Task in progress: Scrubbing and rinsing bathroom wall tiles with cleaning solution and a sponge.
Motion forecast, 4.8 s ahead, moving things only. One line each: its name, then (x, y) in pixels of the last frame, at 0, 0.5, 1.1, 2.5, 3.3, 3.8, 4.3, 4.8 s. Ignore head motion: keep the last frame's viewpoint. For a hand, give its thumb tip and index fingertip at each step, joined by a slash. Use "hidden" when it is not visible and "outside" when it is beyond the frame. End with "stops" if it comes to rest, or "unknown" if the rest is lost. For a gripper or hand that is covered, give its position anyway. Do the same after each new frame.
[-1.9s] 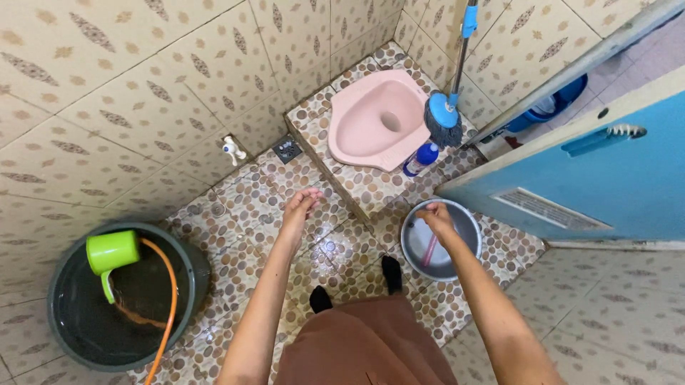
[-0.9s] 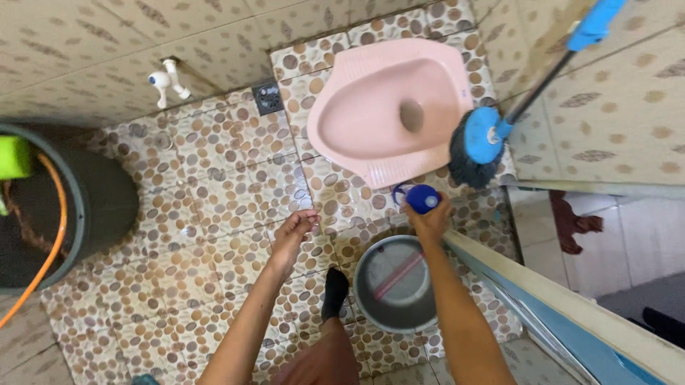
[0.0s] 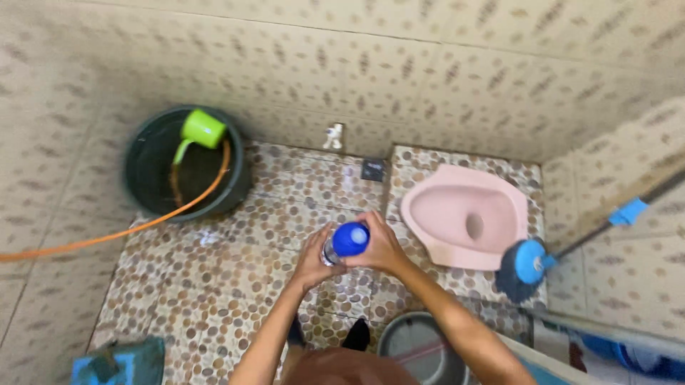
blue cleaner bottle: (345, 243) (179, 294) (59, 316) outside outside outside outside outside
left hand: (346, 271)/(331, 221) (201, 306)/(172, 275) (61, 325)/(52, 301) outside outside outside outside outside
right hand: (344, 257)/(356, 219) (163, 324)/(164, 262) (37, 354)/(25, 304) outside outside outside unknown

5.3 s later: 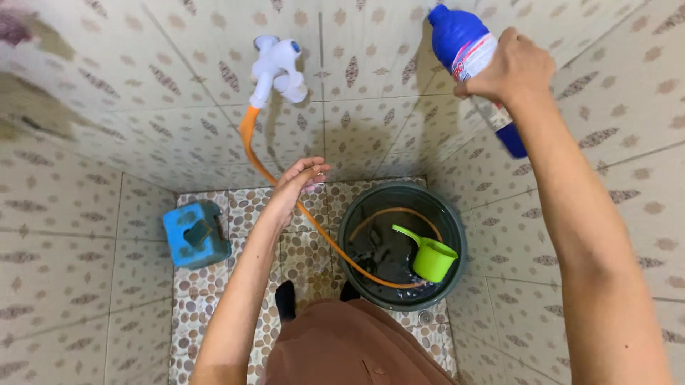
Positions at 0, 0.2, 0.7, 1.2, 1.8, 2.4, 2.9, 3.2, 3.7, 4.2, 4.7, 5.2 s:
blue cleaner bottle: (482, 79) (440, 92) (238, 69) (88, 67) (117, 156) (68, 208) (179, 206) (185, 212) (184, 221) stops
green and yellow sponge: (197, 232) (197, 232) (197, 232) (197, 232) (197, 232) (197, 232) (197, 232) (197, 232) (233, 212) (242, 217) (169, 178) (97, 78)
left hand: (316, 167)/(322, 159) (296, 174)/(306, 167) (184, 206)/(196, 193) (89, 241)/(107, 225) (98, 247)/(116, 234) (116, 264)/(129, 257) (212, 253)/(220, 250) (236, 255)/(242, 253) (245, 254)/(251, 252) (256, 257)/(258, 255) (214, 227)/(220, 223) (141, 177)/(153, 170)
right hand: (463, 93)/(511, 45) (432, 99)/(470, 55) (294, 70)/(324, 8) (177, 63)/outside (208, 130)/(237, 76) (174, 212)/(177, 184) (232, 218)/(236, 205) (233, 225)/(238, 207) (270, 224)/(264, 212) (273, 224)/(274, 215) (218, 185)/(232, 177) (206, 65)/(205, 76)

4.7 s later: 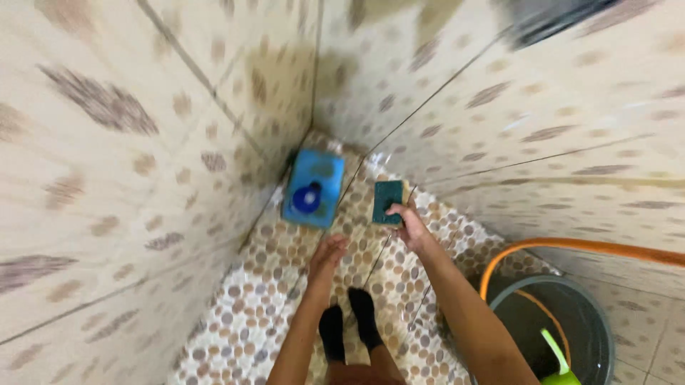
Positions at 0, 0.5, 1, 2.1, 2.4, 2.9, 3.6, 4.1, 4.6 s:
green and yellow sponge: (387, 202) outside hidden hidden hidden hidden hidden hidden hidden
left hand: (340, 245)/(341, 236) (426, 249)/(424, 228) outside unknown
right hand: (388, 210)/(393, 195) outside/(648, 217) outside outside outside outside outside outside outside

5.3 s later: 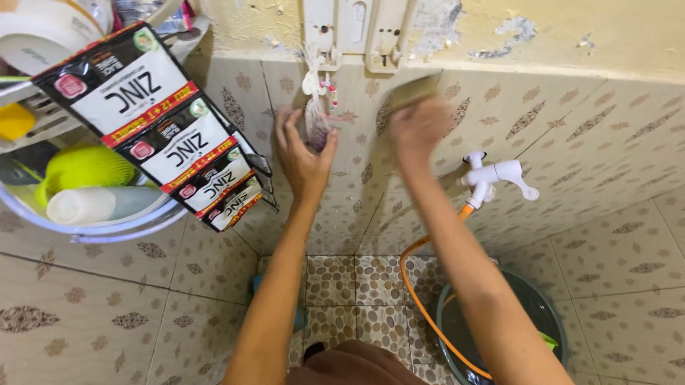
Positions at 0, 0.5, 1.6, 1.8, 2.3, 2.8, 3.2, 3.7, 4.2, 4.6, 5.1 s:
green and yellow sponge: (413, 92) (369, 92) (309, 167) hidden hidden hidden (295, 163) (391, 184) (325, 199) (422, 216) (412, 183)
white mesh pouch: (317, 124) (286, 124) (296, 147) stops
strip of shampoo sachets: (260, 173) (260, 173) (169, 244) (118, 249) (94, 249) (103, 238) (162, 248) (217, 183) stops
left hand: (332, 133)/(295, 111) (297, 129)/(284, 121) (216, 223)/(195, 227) (178, 222)/(186, 221) (151, 225)/(159, 222) (156, 230)/(159, 256) (212, 246)/(214, 262) (267, 240)/(255, 220) (311, 234)/(308, 221) (324, 222)/(312, 199) (310, 212)/(297, 184)
right hand: (411, 106)/(436, 106) (361, 111)/(368, 109) (315, 180)/(297, 169) (258, 158)/(248, 146) (304, 193)/(282, 188) (267, 168)/(245, 161) (297, 180)/(287, 172) (381, 190)/(400, 185) (348, 198)/(329, 205) (440, 217)/(414, 211) (423, 177)/(420, 177)

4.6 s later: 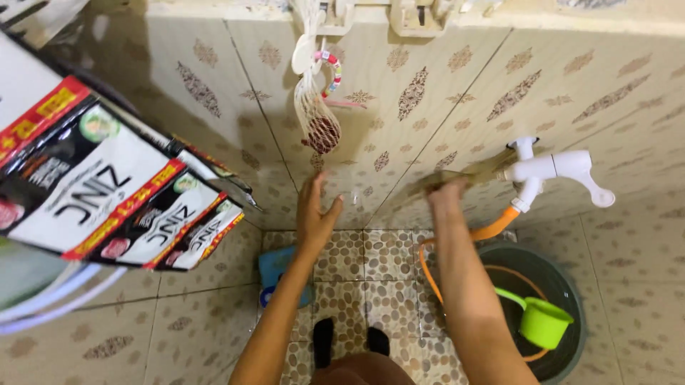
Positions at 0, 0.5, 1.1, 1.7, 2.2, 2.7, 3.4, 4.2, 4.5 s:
green and yellow sponge: (444, 181) (442, 146) (442, 156) (429, 174) (456, 152) (469, 170) stops
left hand: (341, 197)/(327, 170) (324, 186)/(309, 155) (348, 179)/(347, 151) (403, 147)/(418, 111) (404, 146)/(420, 110) (404, 145)/(420, 115) (403, 144)/(421, 114) (403, 149)/(420, 119) (403, 149)/(420, 122)
right hand: (465, 181)/(435, 175) (456, 139)/(451, 139) (469, 145)/(456, 147) (477, 166)/(452, 155) (478, 150)/(471, 154) (489, 170)/(494, 170) (495, 169)/(489, 162) stops

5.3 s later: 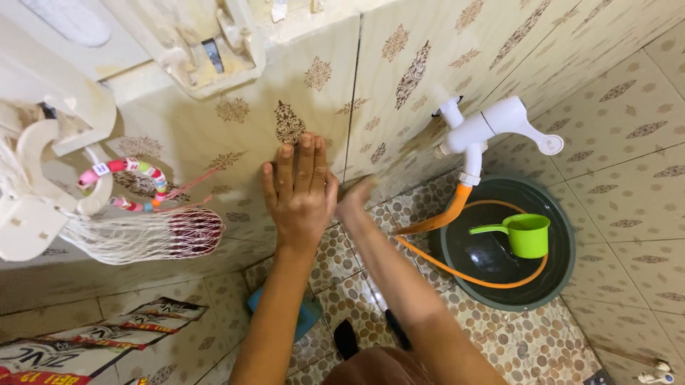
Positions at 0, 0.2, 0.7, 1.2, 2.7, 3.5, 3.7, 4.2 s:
green and yellow sponge: (356, 186) (415, 152) (393, 170) (369, 119) (375, 117) (337, 105) (360, 87) (398, 80)
left hand: (321, 167)/(316, 138) (318, 167)/(312, 140) (324, 171)/(321, 141) (285, 208)/(279, 182) (256, 256)/(247, 237) (265, 248)/(258, 226) (270, 247)/(265, 226) (335, 213)/(331, 192)
right hand: (383, 173)/(350, 164) (406, 151)/(374, 144) (422, 152)/(396, 139) (370, 125)/(379, 127) (362, 114)/(374, 106) (317, 118)/(347, 110) (341, 100)/(369, 93) (396, 91)/(427, 57)

